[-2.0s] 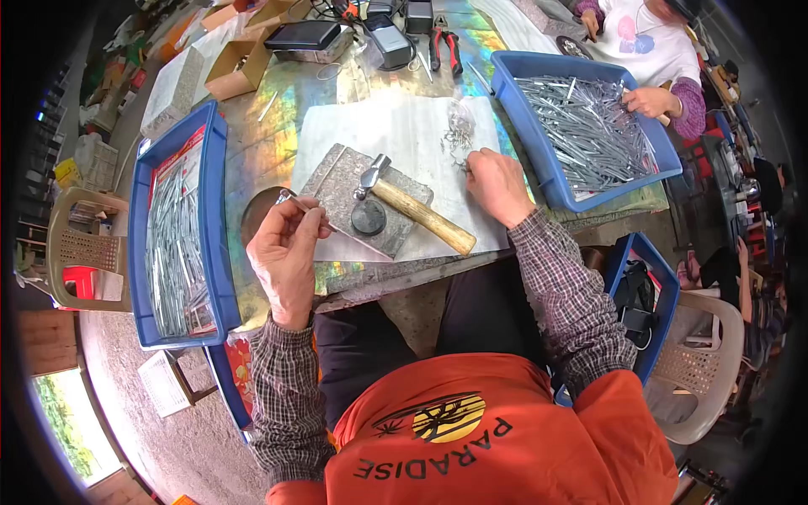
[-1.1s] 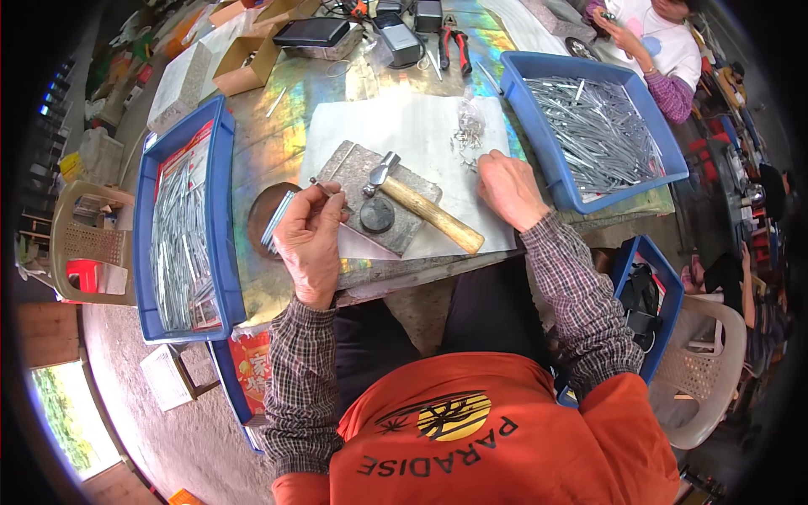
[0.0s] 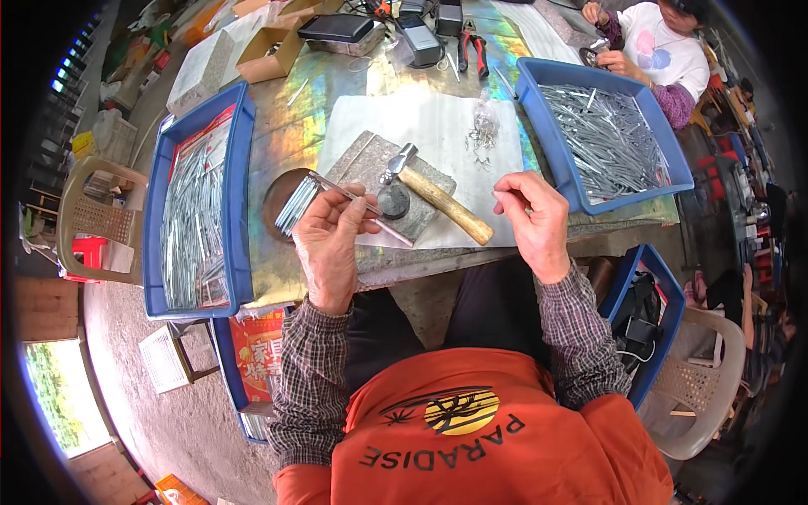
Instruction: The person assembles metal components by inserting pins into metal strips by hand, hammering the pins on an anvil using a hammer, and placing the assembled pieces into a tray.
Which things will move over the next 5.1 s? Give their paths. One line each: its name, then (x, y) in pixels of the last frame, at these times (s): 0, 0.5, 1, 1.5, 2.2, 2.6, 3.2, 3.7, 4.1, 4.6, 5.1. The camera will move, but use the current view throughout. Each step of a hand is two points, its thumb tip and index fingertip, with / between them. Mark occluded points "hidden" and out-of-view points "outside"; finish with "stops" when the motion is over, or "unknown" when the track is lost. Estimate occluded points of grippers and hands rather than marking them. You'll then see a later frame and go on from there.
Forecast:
thin metal strip: (346, 194) (373, 219) (373, 222) (375, 225) (374, 226) (371, 231) (362, 225) (352, 189) (357, 187) (385, 187) (385, 204)
left hand: (359, 198)/(361, 189) (379, 225)/(382, 213) (379, 230)/(383, 216) (382, 231)/(386, 217) (381, 233)/(384, 221) (380, 233)/(381, 225) (373, 229)/(376, 217) (365, 192)/(366, 184) (369, 190)/(370, 183) (384, 201)/(381, 184) (383, 202)/(383, 184)
right hand: (501, 195)/(500, 189) (433, 238)/(428, 233) (427, 241)/(426, 238) (428, 242)/(428, 242) (428, 238)/(429, 241) (421, 238)/(423, 239) (413, 238)/(419, 238) (443, 225)/(448, 223) (441, 229)/(447, 227) (416, 205)/(411, 171) (385, 216)/(384, 205)

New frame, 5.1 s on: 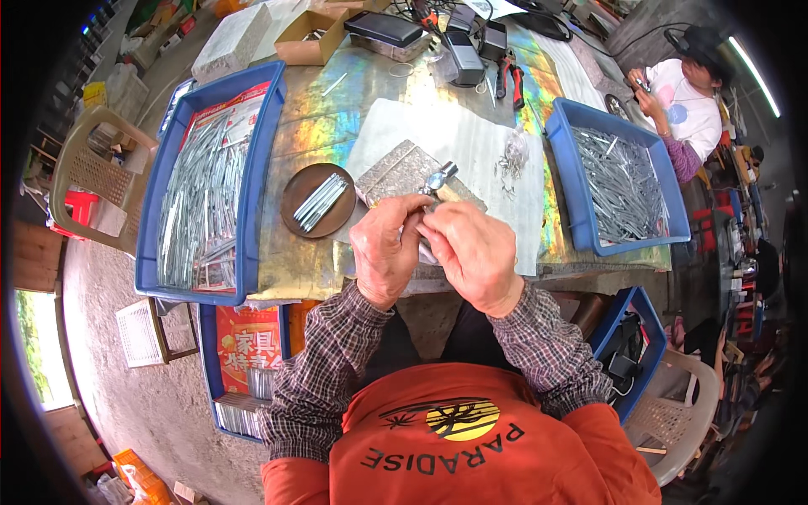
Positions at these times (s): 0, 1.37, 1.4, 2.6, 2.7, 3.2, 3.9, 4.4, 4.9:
wooden-handled ball-peen hammer: (452, 197) (493, 218) (488, 222) (491, 219) (491, 215) (464, 208) (469, 217) stops
thin metal strip: (424, 217) (438, 222) (438, 222) (429, 211) (418, 208) (378, 226) (427, 258) (432, 273) (329, 202)
left hand: (418, 214)/(424, 196) (420, 209)/(419, 199) (420, 209)/(418, 199) (414, 203)/(415, 197) (409, 197)/(411, 190) (390, 217)/(388, 210) (418, 273)/(418, 249) (411, 287)/(415, 276) (315, 219)/(314, 210)
right hand: (425, 229)/(431, 219) (517, 252)/(526, 228) (517, 255)/(525, 231) (511, 256)/(517, 232) (507, 248)/(513, 225) (481, 239)/(487, 213) (421, 288)/(426, 270) (425, 277)/(422, 276) (439, 279)/(436, 267)

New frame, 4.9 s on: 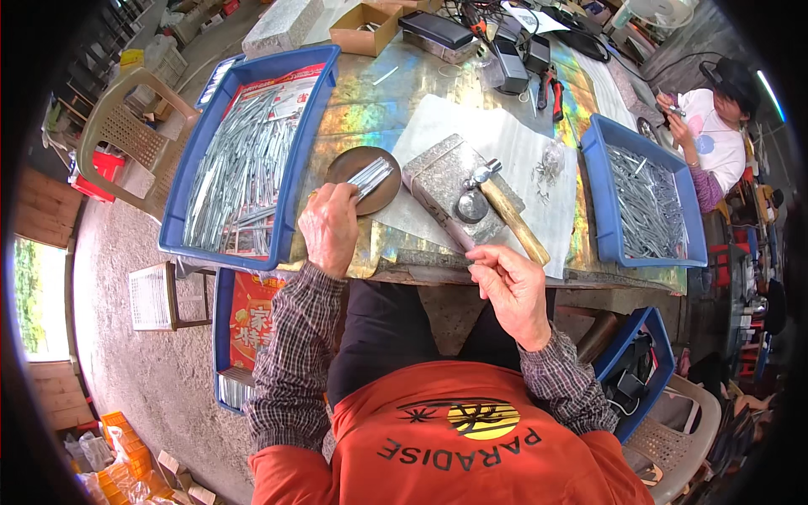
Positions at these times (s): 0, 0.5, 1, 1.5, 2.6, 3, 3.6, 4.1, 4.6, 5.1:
thin metal strip: hidden hidden hidden hidden hidden hidden hidden hidden (339, 198) (424, 225)
left hand: (354, 199)/(355, 190) (347, 196)/(351, 187) (241, 209)/(247, 206) (248, 205)/(249, 207) (230, 202)/(230, 194) (229, 201)/(228, 194) (223, 199)/(222, 190) (224, 198)/(222, 189) (352, 214)/(354, 204) (436, 239)/(431, 230)
right hand: (472, 269)/(470, 257) (477, 273)/(472, 266) (475, 272)/(470, 265) (473, 273)/(468, 266) (558, 224)/(560, 219) (545, 208)/(545, 206) (545, 207)/(549, 205) (560, 221)/(564, 217) (545, 241)/(549, 236) (487, 274)/(485, 262)

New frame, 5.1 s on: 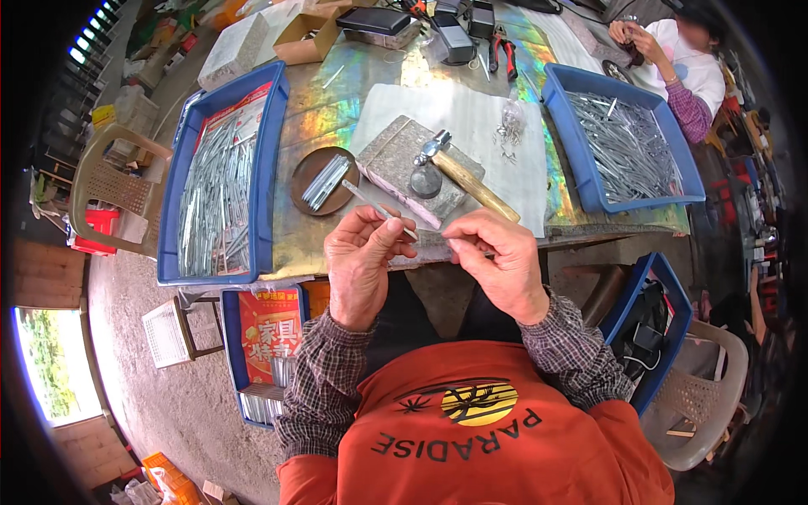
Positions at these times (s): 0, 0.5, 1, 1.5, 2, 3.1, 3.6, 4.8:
thin metal strip: (380, 210) (393, 217) (391, 218) (393, 221) (393, 229) (380, 172) (395, 162) (422, 180)
left hand: (393, 221)/(389, 214) (405, 225)/(399, 221) (401, 225)/(401, 217) (414, 230)/(400, 228) (406, 234)/(396, 232) (397, 178)/(396, 170) (410, 169)/(407, 166) (418, 184)/(419, 168)
right hand: (454, 246)/(449, 234) (446, 248)/(443, 235) (445, 250)/(443, 239) (449, 246)/(451, 244) (444, 247)/(450, 238) (458, 222)/(462, 217) (465, 224)/(471, 217) (422, 200)/(421, 184)

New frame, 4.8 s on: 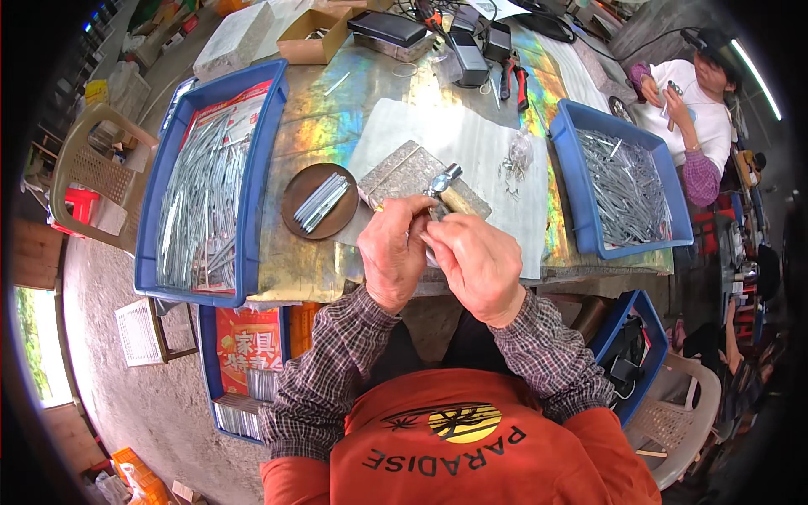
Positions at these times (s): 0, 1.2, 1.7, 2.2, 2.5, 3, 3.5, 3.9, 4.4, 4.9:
wooden-handled ball-peen hammer: (457, 202) (512, 216) (490, 227) (486, 234) (504, 224) (472, 208) (466, 217) stops
thin metal strip: (432, 217) (444, 223) (444, 224) (445, 228) (438, 219) (375, 213) (425, 264) (429, 268) (389, 241) (333, 197)
left hand: (423, 217)/(427, 201) (423, 210)/(426, 202) (426, 212)/(426, 202) (428, 214)/(428, 206) (423, 210)/(423, 201) (390, 209)/(391, 201) (420, 257)/(421, 247) (423, 280)/(427, 261) (368, 264)/(370, 252) (312, 211)/(313, 207)
right hand: (432, 240)/(435, 227) (529, 253)/(538, 234) (511, 265)/(519, 248) (507, 269)/(512, 254) (519, 261)/(527, 245) (489, 237)/(496, 211) (439, 285)/(440, 246) (424, 289)/(425, 273) (433, 280)/(430, 266) (432, 292)/(431, 284)

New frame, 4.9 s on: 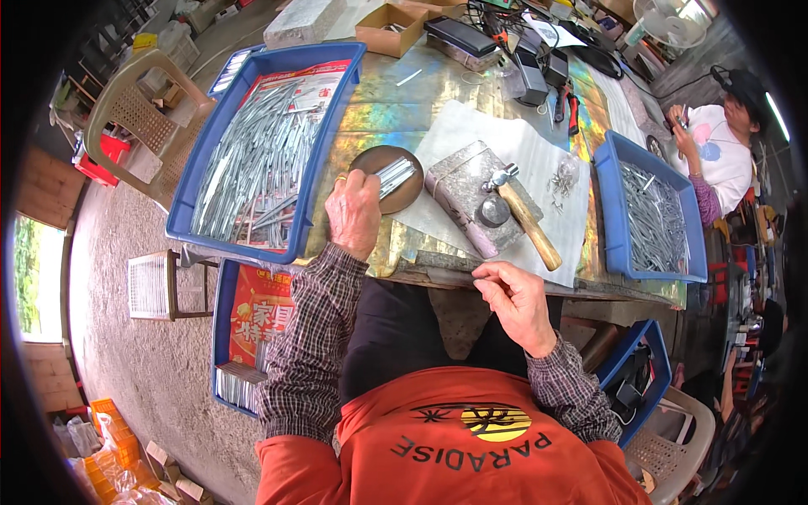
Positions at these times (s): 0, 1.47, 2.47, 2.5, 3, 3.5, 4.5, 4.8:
thin metal strip: hidden hidden hidden hidden (247, 171) (246, 170) (326, 212) (426, 222)
left hand: (370, 190)/(372, 187) (269, 205)/(269, 203) (245, 197)/(241, 189) (245, 195)/(242, 185) (250, 188)/(246, 182) (254, 185)/(249, 179) (340, 222)/(343, 213) (439, 239)/(438, 227)
right hand: (479, 283)/(479, 276) (490, 288)/(490, 283) (562, 217)/(562, 216) (564, 216)/(565, 216) (576, 226)/(578, 221) (572, 231)/(574, 230) (572, 241)/(573, 238) (529, 261)/(530, 254)

